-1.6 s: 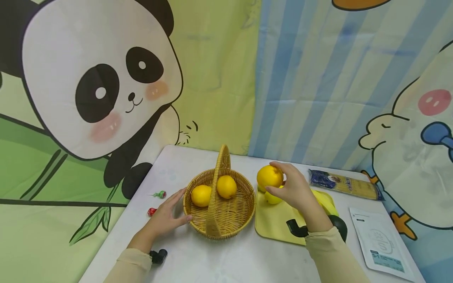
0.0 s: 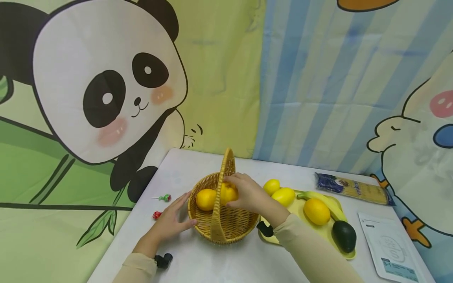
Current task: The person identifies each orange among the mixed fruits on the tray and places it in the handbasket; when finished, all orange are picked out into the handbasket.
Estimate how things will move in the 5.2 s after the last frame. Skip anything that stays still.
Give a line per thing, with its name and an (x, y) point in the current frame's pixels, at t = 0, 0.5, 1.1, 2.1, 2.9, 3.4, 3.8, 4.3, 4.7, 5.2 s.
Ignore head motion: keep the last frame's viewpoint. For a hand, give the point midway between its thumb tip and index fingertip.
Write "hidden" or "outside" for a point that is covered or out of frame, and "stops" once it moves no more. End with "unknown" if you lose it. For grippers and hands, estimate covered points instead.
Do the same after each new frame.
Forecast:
orange: (227, 193) (221, 199) (214, 206) (210, 218) (209, 220) (214, 219) stops
right hand: (223, 193) (216, 199) (207, 207) (204, 220) (203, 221) (206, 219) (218, 204) (246, 183) (282, 168) (307, 173)

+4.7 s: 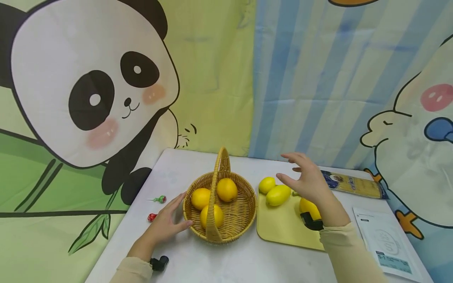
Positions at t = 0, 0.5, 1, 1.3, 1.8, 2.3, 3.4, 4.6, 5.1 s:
orange: (311, 208) (311, 208) (311, 208) (311, 208) (311, 208) (312, 207) (311, 206) (308, 200) (304, 192)
right hand: (277, 166) (301, 170) (308, 182) (309, 189) (309, 196) (308, 202) (307, 204) (304, 198) (300, 190)

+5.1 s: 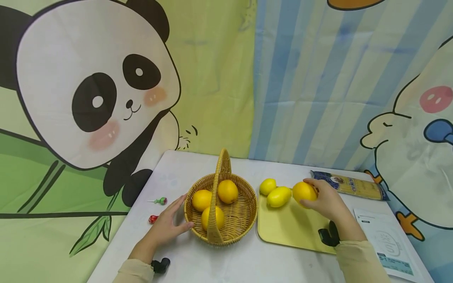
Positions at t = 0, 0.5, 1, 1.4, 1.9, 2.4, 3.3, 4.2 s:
orange: (305, 193) (299, 188) (290, 182) (281, 178) (267, 175) (253, 177) (233, 195) (230, 204)
right hand: (301, 191) (294, 186) (286, 181) (277, 177) (262, 174) (248, 177) (228, 195) (225, 205)

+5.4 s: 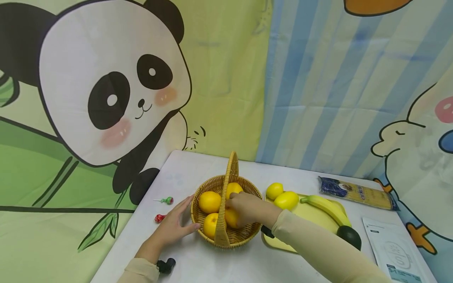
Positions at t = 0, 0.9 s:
right hand: (229, 219) (230, 206)

